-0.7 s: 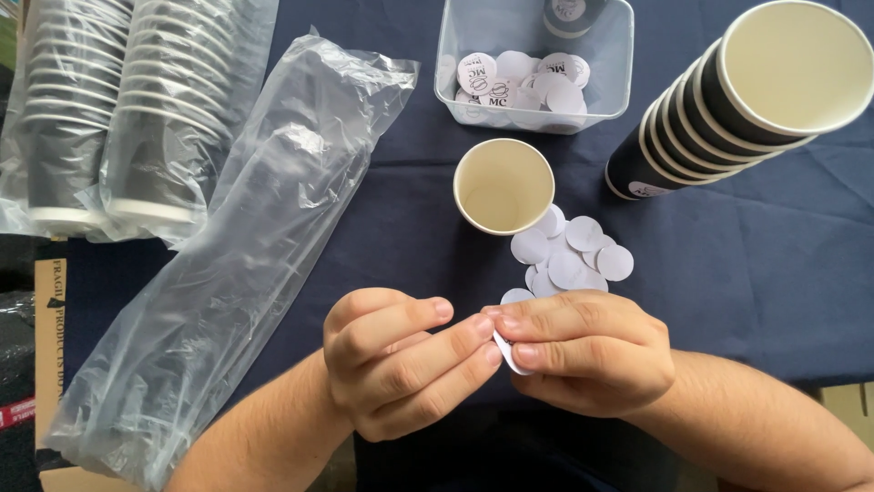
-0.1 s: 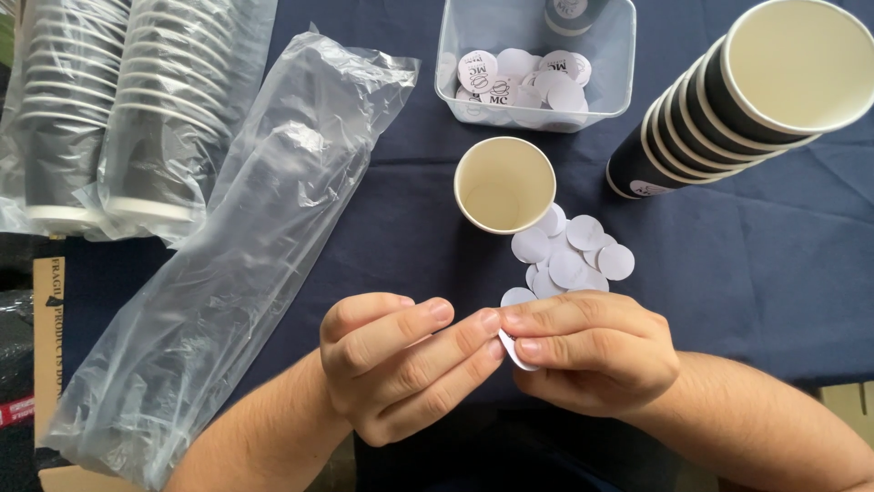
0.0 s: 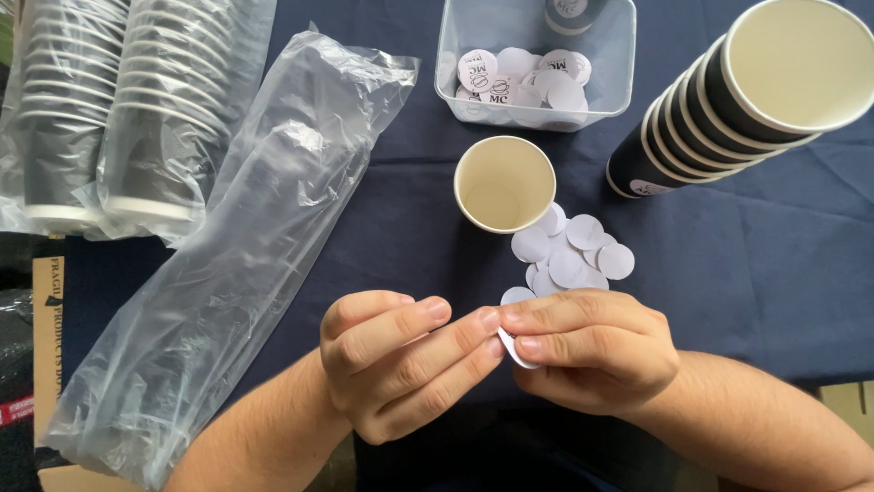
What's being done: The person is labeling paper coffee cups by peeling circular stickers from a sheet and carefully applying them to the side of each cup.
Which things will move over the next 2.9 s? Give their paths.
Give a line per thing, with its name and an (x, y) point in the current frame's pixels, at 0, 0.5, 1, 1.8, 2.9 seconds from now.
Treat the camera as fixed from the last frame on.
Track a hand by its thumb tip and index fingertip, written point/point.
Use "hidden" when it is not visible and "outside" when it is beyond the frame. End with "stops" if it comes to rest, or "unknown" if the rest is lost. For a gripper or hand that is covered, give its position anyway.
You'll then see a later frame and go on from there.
round white sticker: (515, 348) (524, 294) (519, 285) stops
left hand: (454, 376)/(499, 346) (482, 292)/(493, 299) (488, 296)/(491, 298) (487, 304)/(490, 301) (488, 306)/(487, 307)
right hand: (506, 359)/(519, 347) (518, 309)/(511, 263) (509, 293)/(512, 242) (507, 298)/(502, 244) (504, 302)/(498, 244)

